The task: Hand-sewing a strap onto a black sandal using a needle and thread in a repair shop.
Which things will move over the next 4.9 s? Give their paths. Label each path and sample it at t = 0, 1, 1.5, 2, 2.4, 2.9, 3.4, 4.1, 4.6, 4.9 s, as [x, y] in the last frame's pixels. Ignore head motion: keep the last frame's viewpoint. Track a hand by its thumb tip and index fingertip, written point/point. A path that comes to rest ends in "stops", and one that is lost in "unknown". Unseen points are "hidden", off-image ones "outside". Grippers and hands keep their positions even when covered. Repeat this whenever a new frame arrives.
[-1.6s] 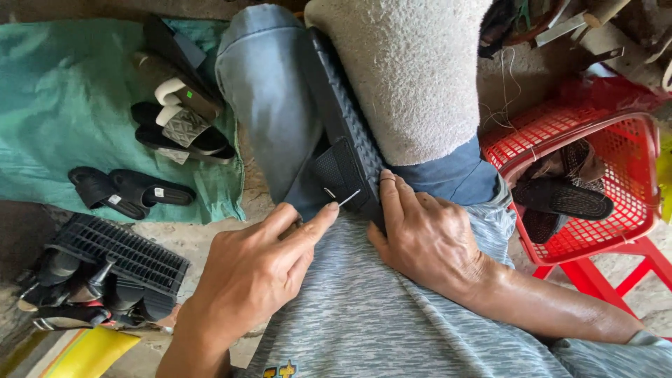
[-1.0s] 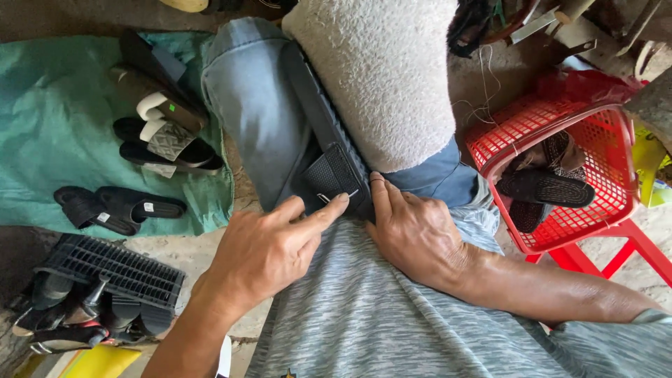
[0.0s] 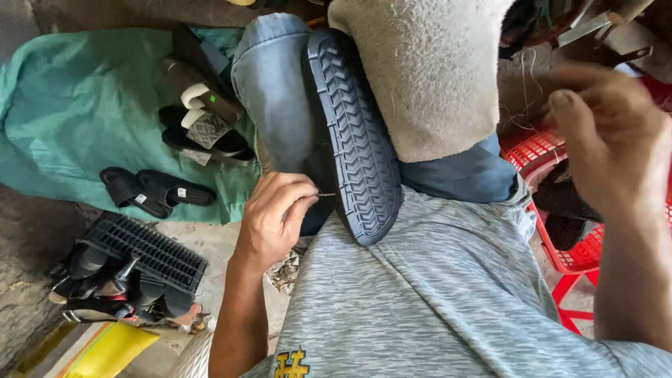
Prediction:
black slide sandal: [352, 136] [364, 139] [360, 134] [361, 131] [366, 135] [366, 135] [366, 135] [364, 134] [369, 129] [372, 130]
sewing awl with hooked needle: [319, 195] [345, 188] [348, 185] [285, 201] [305, 199] [321, 194] [353, 191] [349, 185] [348, 192] [367, 192]
black sewing thread: hidden hidden hidden hidden [336, 189] [350, 174] [356, 179] [363, 175] [364, 177] [378, 179]
left hand: [314, 195]/[314, 191] [356, 199]/[337, 192] [361, 203]/[340, 188] [315, 220]/[283, 203] [341, 212]/[304, 201] [326, 188]/[332, 177] [349, 185]/[353, 183] [346, 173]/[357, 167] [348, 180]/[358, 169] [364, 173]/[370, 173]
right hand: [560, 94]/[553, 118] [417, 221]/[410, 211] [388, 205]/[376, 181] [404, 172]/[397, 152] [454, 201]/[441, 200] [495, 164]/[491, 144] [423, 190]/[411, 171] [403, 185]/[415, 196] [415, 183]/[433, 201] [419, 183]/[434, 201]

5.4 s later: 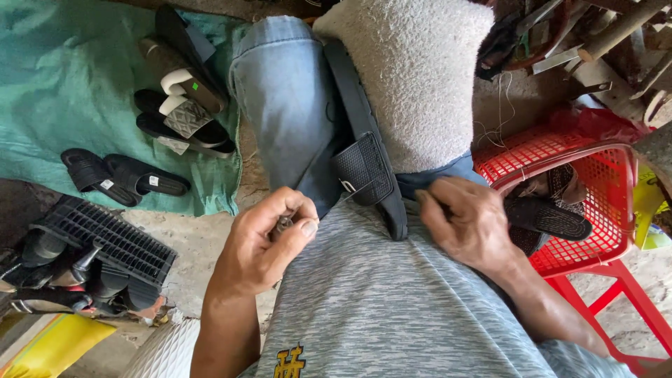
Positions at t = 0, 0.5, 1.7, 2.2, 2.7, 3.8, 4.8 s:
black slide sandal: [363, 143] [363, 143] [363, 143] [355, 142] [356, 140] [359, 140] [346, 151]
sewing awl with hooked needle: [286, 223] [307, 256] [318, 234] [348, 213] [348, 207] [367, 194] [310, 202]
black sewing thread: [344, 200] [357, 213] [420, 205] [395, 193] [396, 192] [397, 192] hidden
left hand: [310, 230]/[318, 228] [342, 266]/[336, 272] [336, 241]/[334, 219] [314, 233]/[344, 212] [308, 232]/[343, 207] [338, 214]/[374, 191] [302, 204]/[306, 199]
right hand: [421, 194]/[437, 217] [480, 197]/[492, 221] [426, 222]/[411, 197] [369, 235]/[389, 186] [371, 234]/[391, 186] [383, 221]/[393, 190] [539, 140]/[539, 144]

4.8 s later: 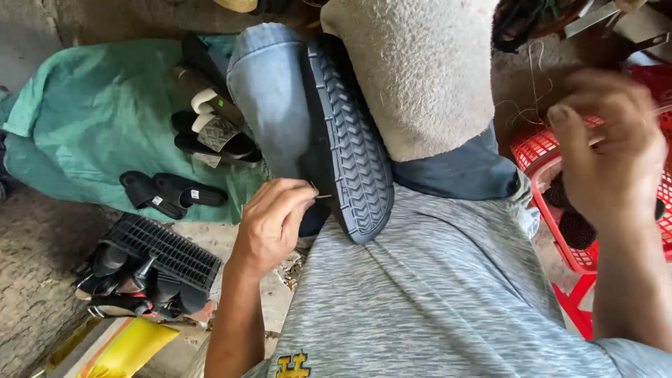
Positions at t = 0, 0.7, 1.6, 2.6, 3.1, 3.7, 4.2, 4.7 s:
black slide sandal: [348, 143] [349, 137] [341, 127] [328, 121] [331, 116] [348, 127] [347, 127] [352, 129]
sewing awl with hooked needle: [317, 197] [344, 184] [343, 185] [338, 189] [295, 219] [298, 205] [303, 200] [359, 176]
black sewing thread: hidden hidden hidden hidden hidden [332, 183] [337, 182] [385, 168]
left hand: [310, 200]/[313, 194] [347, 188]/[333, 195] [361, 198]/[326, 193] [317, 197]/[324, 190] [247, 244]/[286, 213] [286, 214]/[297, 203] [320, 204]/[319, 199] [348, 172]/[349, 180]
right hand: [564, 105]/[564, 110] [425, 235]/[416, 233] [394, 201]/[369, 166] [355, 182]/[352, 169] [360, 176]/[356, 174] [424, 191]/[407, 188] [457, 224]/[440, 240] [388, 228]/[389, 171]

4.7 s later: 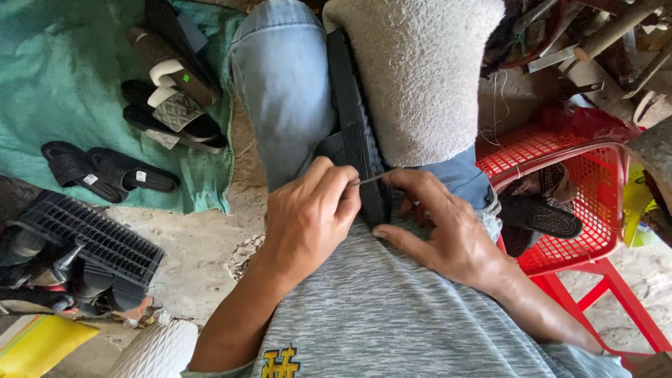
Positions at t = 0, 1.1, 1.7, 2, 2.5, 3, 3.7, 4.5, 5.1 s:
black slide sandal: [355, 134] [358, 142] [358, 142] [358, 142] [359, 142] [368, 139] [286, 166] [360, 101] [356, 94]
sewing awl with hooked needle: [359, 183] [332, 233] [330, 249] [328, 251] [337, 247] [349, 239] [352, 217] [356, 181] [393, 207]
black sewing thread: [384, 176] [360, 216] [358, 224] [358, 229] [368, 217] [383, 214] hidden hidden hidden
left hand: [347, 177]/[350, 185] [356, 246]/[353, 246] [348, 260]/[342, 266] [346, 264]/[342, 267] [351, 256]/[342, 266] [364, 246]/[358, 253] [359, 250]/[338, 228] [340, 220]/[346, 182] [357, 229]/[392, 211]
right hand: [380, 235]/[385, 180] [473, 275]/[473, 278] [397, 201]/[397, 168] [447, 255]/[450, 282] [378, 249]/[411, 220] [401, 239]/[431, 229] [436, 230]/[427, 187] [419, 199]/[434, 147] [409, 196]/[430, 145]

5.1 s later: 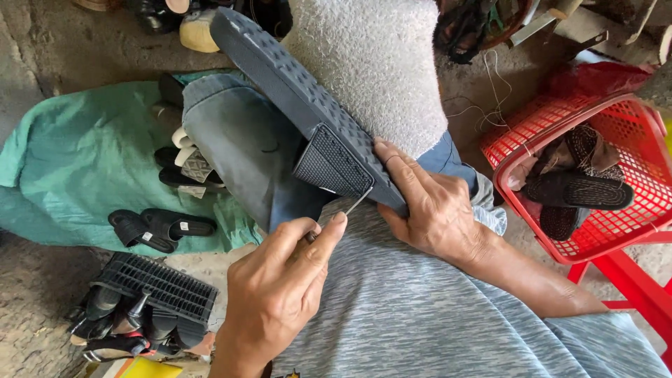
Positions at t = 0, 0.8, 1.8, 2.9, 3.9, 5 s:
black slide sandal: [313, 118] [299, 140] [308, 134] [302, 142] [300, 137] [310, 157]
sewing awl with hooked needle: [344, 214] [308, 200] [327, 188] [297, 190] [296, 186] [302, 197]
left hand: [318, 241]/[339, 219] [287, 228]/[304, 201] [307, 210]/[333, 178] [293, 199]/[297, 181] [291, 195]/[292, 178] [298, 203]/[295, 200]
right hand: [378, 200]/[384, 148] [338, 217]/[352, 171] [352, 198]/[360, 170] [671, 155]/[667, 157] outside [354, 190]/[332, 167]

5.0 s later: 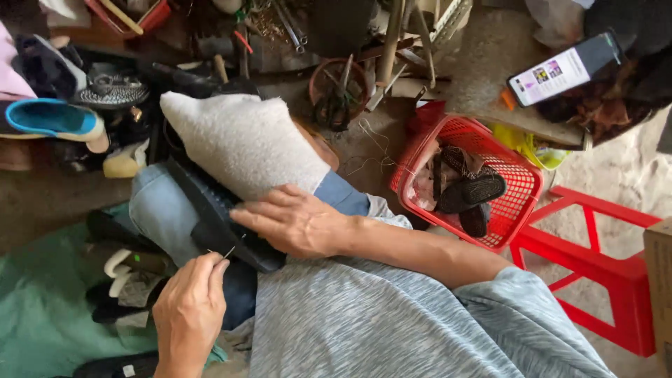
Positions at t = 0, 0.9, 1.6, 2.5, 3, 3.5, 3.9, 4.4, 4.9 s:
black slide sandal: [220, 218] [219, 208] [211, 207] [209, 211] [215, 211] stops
sewing awl with hooked needle: [225, 257] [232, 250] [237, 246] [204, 279] [213, 288] [212, 277] [235, 275] [241, 274] [247, 273]
black sewing thread: hidden hidden hidden hidden [250, 256] [240, 243] [245, 242] [272, 221] [274, 214]
left hand: [223, 264]/[220, 262] [231, 252]/[232, 261] [232, 250]/[235, 261] [237, 271]/[203, 292] [244, 282]/[210, 300] [214, 268]/[209, 259] [243, 270]/[246, 270] [244, 261]/[229, 252] [245, 249]/[249, 242]
right hand: [262, 229]/[235, 215] [272, 222]/[266, 222] [259, 225]/[246, 231] [267, 227]/[255, 234] [324, 238]/[312, 241] [337, 194]/[328, 181] [308, 219]/[297, 215] [301, 215]/[292, 213] [299, 214]/[289, 211]

